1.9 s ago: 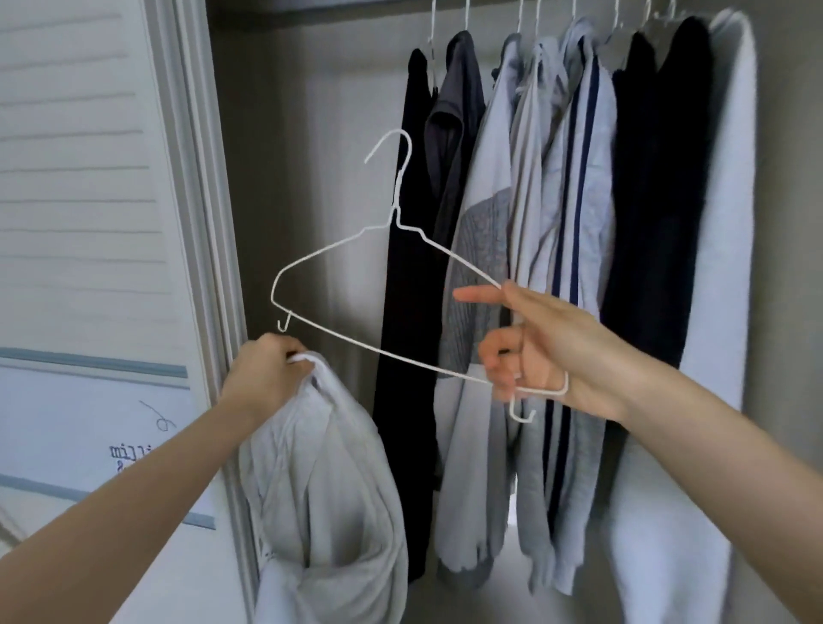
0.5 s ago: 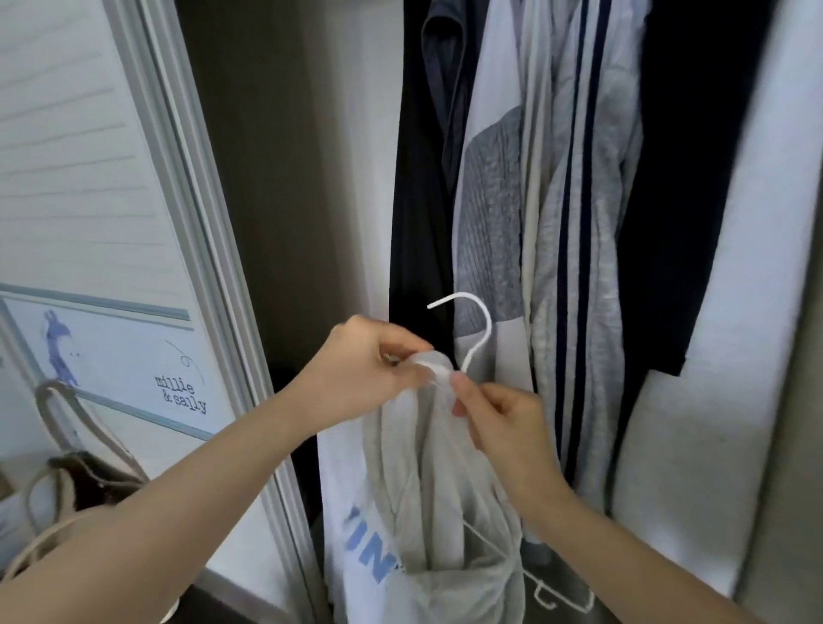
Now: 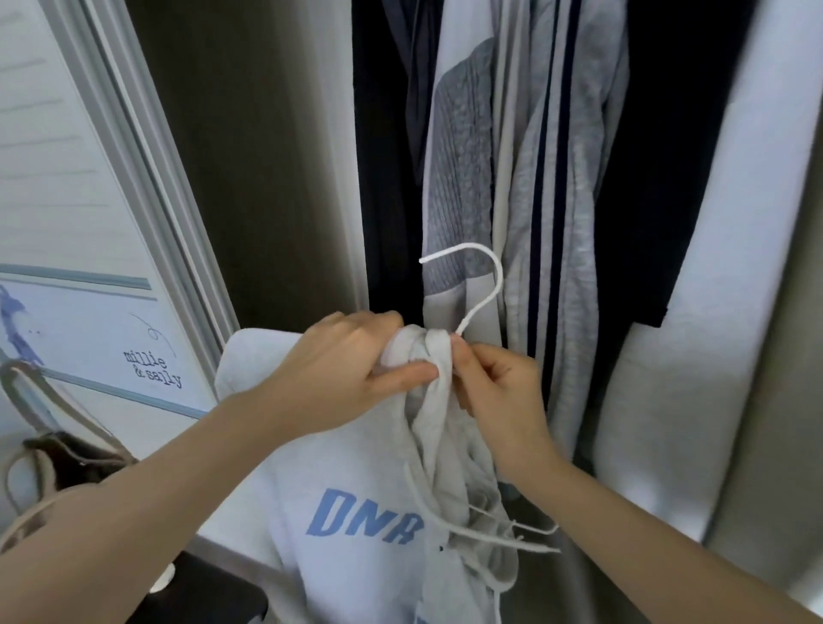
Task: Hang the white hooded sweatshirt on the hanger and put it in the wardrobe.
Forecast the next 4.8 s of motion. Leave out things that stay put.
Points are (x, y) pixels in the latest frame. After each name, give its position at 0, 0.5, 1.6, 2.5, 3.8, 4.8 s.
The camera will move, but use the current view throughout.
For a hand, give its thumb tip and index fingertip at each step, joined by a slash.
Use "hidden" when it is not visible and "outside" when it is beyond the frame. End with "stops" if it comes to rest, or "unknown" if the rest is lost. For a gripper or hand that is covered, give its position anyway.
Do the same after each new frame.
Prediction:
white wire hanger: (455, 340) (376, 352) (237, 385) (256, 355) (312, 306) (305, 295)
white hooded sweatshirt: (373, 489) (327, 505) (275, 534) (309, 531) (315, 480) (327, 461)
left hand: (433, 366)/(396, 353) (350, 354)/(327, 363) (222, 390)/(197, 404) (291, 383)/(269, 392) (210, 333)/(249, 298) (279, 309)/(277, 324)
right hand: (451, 339)/(456, 394) (396, 472)/(378, 454) (448, 519)/(425, 509) (338, 406)/(317, 365) (415, 312)/(401, 295) (420, 384)/(432, 389)

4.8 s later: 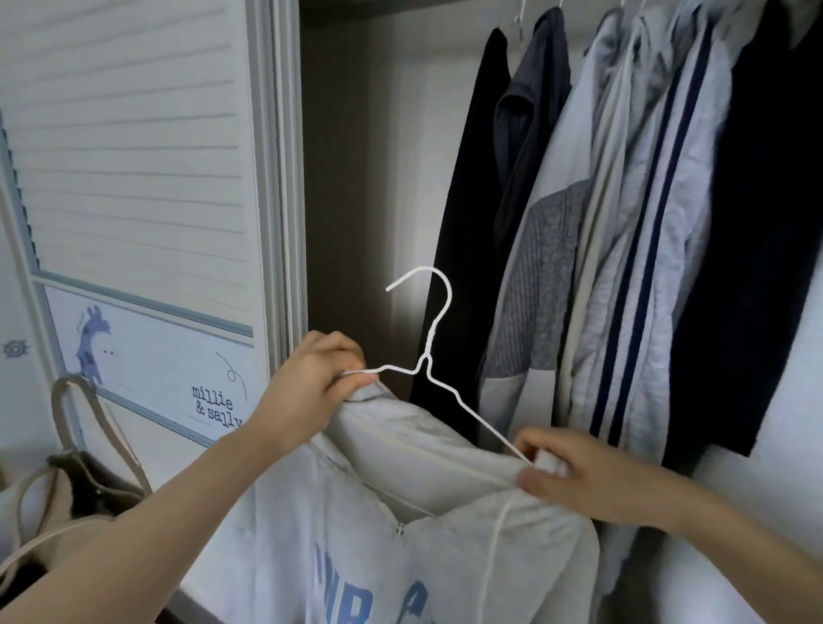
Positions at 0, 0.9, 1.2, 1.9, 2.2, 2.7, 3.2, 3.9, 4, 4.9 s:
white wire hanger: (426, 373) (377, 77) (368, 33) outside (455, 3) outside (424, 16) hidden hidden hidden
white hooded sweatshirt: (424, 540) (398, 345) (330, 310) (392, 238) (415, 244) (412, 255) (391, 297) (412, 332) stops
left hand: (371, 374)/(362, 387) (366, 164)/(367, 142) (361, 180)/(343, 115) (369, 188)/(384, 194) (404, 195)/(410, 207) (404, 214)/(402, 212) (379, 300)/(375, 280) (298, 494)/(300, 448) (272, 584)/(274, 530) outside
right hand: (508, 473)/(516, 479) (418, 138)/(422, 132) (376, 79)/(376, 80) (427, 4)/(433, 9) (445, 31)/(451, 34) (426, 66)/(456, 31) (401, 186)/(423, 147) (400, 435)/(400, 384) (393, 507)/(388, 448) outside

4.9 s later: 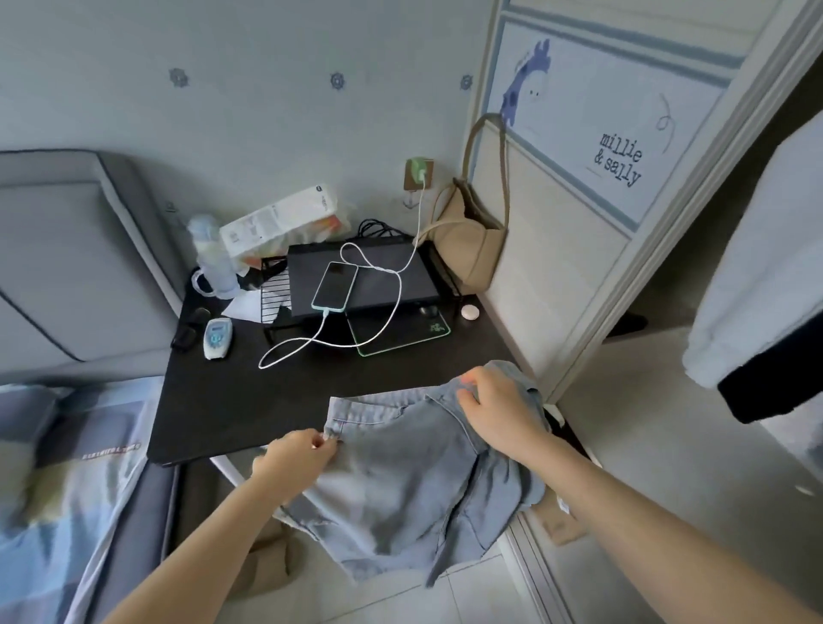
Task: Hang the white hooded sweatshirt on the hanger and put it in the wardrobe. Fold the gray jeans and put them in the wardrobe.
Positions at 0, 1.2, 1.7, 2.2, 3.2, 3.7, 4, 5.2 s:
gray jeans: (411, 476) (433, 453) outside hidden outside hidden hidden outside
left hand: (331, 439)/(323, 458) (412, 441)/(402, 424) outside unknown
right hand: (466, 385)/(466, 382) (532, 420)/(511, 402) outside unknown

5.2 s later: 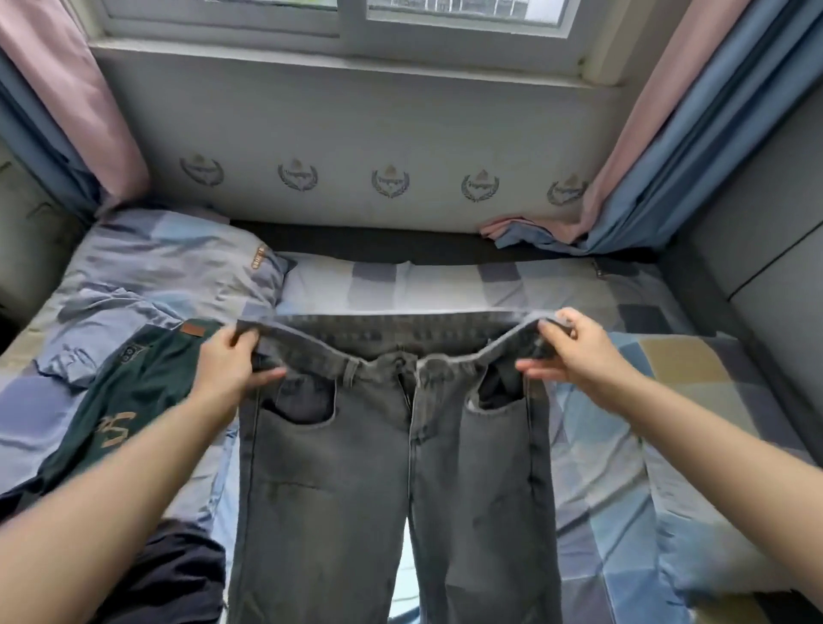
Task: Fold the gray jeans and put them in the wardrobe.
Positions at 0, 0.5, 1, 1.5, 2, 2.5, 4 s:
gray jeans: (401, 482) (391, 482) (392, 523) (402, 527) (421, 563) (405, 563) (399, 502)
left hand: (251, 329)/(262, 331) (316, 379)/(307, 340) (402, 581)/(405, 542) (413, 615)/(405, 589) outside outside (388, 487)/(385, 455)
right hand: (542, 324)/(543, 331) (474, 356)/(488, 333) (495, 540)/(504, 554) (530, 604)/(529, 617) outside outside (478, 447)/(484, 458)

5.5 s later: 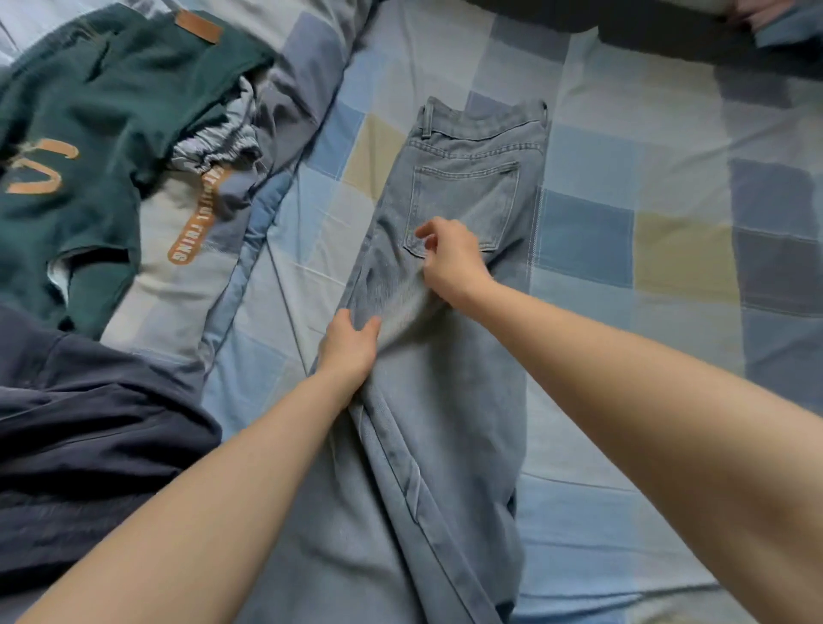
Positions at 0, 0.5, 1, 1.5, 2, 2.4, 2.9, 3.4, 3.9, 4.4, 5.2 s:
gray jeans: (431, 380) (428, 381) (427, 413) (423, 520) (406, 568) (390, 552) (364, 582) (378, 532) (380, 515) (381, 520) (405, 429)
left hand: (375, 313)/(363, 316) (382, 359)/(375, 342) (356, 377)/(345, 372) (395, 596)/(392, 614) outside outside outside outside outside (260, 572)/(254, 567) (281, 472)/(261, 462)
right hand: (436, 249)/(421, 234) (516, 310)/(515, 344) (565, 366)/(552, 373) outside outside outside outside outside outside (361, 463)/(312, 429) (356, 333)/(336, 316)

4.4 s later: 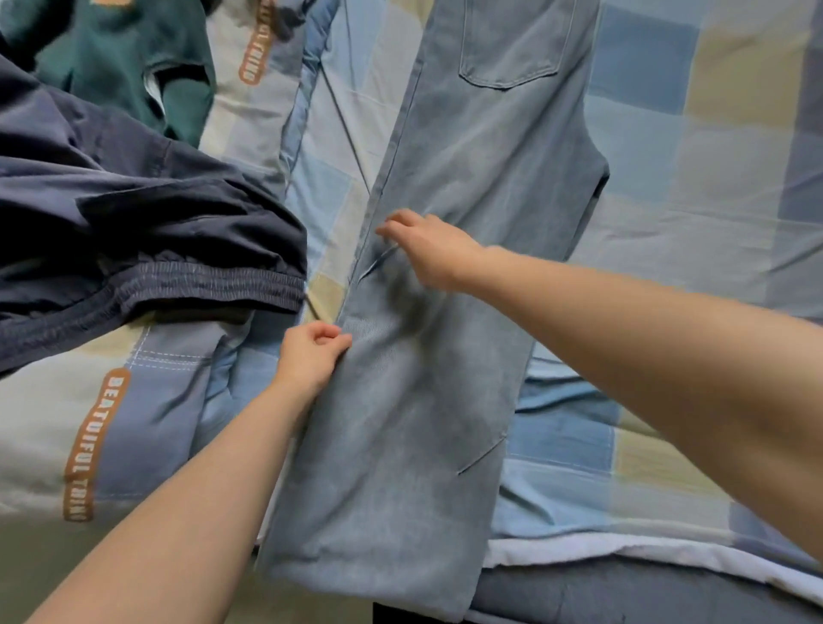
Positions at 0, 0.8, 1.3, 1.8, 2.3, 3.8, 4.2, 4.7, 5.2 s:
gray jeans: (437, 309) (454, 239) (482, 195) (489, 181) (496, 173) (465, 212) (461, 244) (450, 313) (419, 400)
left hand: (348, 336)/(342, 334) (357, 268)/(339, 263) (390, 199)/(374, 211) (403, 157)/(360, 125) (401, 164)/(361, 126) (390, 192)/(366, 161) (344, 366)/(327, 342) (310, 489)/(301, 500) outside/(277, 609)
right hand: (424, 253)/(381, 229) (413, 152)/(393, 138) (457, 37)/(428, 31) outside outside (590, 202)/(592, 218) (515, 302)/(523, 315) (492, 427)/(496, 435) (455, 613)/(457, 592)

